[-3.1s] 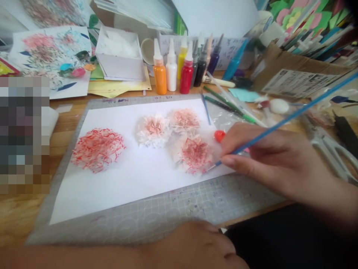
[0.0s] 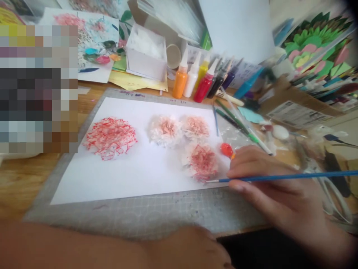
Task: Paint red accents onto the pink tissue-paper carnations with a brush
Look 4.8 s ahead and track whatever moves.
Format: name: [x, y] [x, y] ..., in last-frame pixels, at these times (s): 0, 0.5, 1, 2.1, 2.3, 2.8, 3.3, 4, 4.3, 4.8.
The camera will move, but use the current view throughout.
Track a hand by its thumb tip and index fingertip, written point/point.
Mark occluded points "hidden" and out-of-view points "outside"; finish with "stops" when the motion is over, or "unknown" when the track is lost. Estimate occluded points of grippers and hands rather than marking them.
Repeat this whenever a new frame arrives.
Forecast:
blue paintbrush: [288, 177] [278, 177] [276, 178] [276, 180] [276, 181] [276, 180] [276, 176] [281, 175] [277, 172] [271, 168]
right hand: [230, 183]/[229, 180] [228, 181]/[226, 179] [228, 184]/[226, 182] [223, 185]/[222, 184] [219, 184]/[219, 183] [219, 184]/[218, 183] [222, 184]/[222, 183] [224, 184]/[225, 186] [223, 182]/[225, 183] [218, 182]/[219, 183]

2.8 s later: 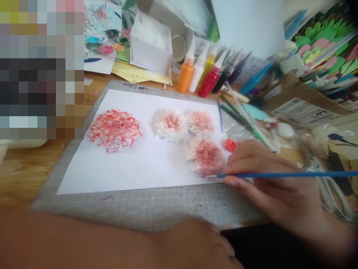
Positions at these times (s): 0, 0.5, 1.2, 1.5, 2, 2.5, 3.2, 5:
blue paintbrush: [288, 175] [288, 171] [292, 170] [288, 167] [283, 162] [281, 155] [277, 149] [333, 141]
right hand: [226, 179]/[226, 177] [229, 178]/[230, 177] [230, 179]/[232, 180] [230, 177]/[232, 178] [225, 177]/[226, 177] [222, 174]/[225, 173] [219, 171]/[225, 172] [256, 163]/[262, 166]

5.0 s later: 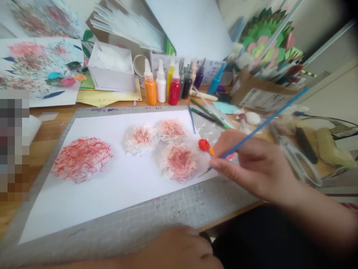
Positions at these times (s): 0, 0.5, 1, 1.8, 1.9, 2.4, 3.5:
blue paintbrush: [257, 130] [268, 125] [273, 135] [251, 148] [251, 147] [250, 146] [245, 146]
right hand: [211, 161]/[217, 163] [238, 140]/[244, 145] [216, 166]/[221, 166] [198, 175]/[202, 177] [201, 173]/[204, 175] [201, 174]/[204, 175] [196, 175]/[199, 177]

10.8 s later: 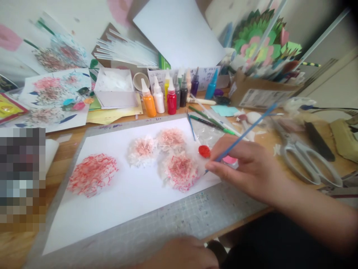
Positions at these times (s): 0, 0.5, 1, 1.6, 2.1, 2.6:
blue paintbrush: [241, 139] [248, 134] [271, 140] [277, 194] [268, 206] [272, 213]
right hand: [207, 163]/[213, 167] [207, 160]/[211, 160] [221, 164]/[220, 164] [227, 182]/[217, 178] [216, 186]/[203, 183] [219, 190]/[204, 187]

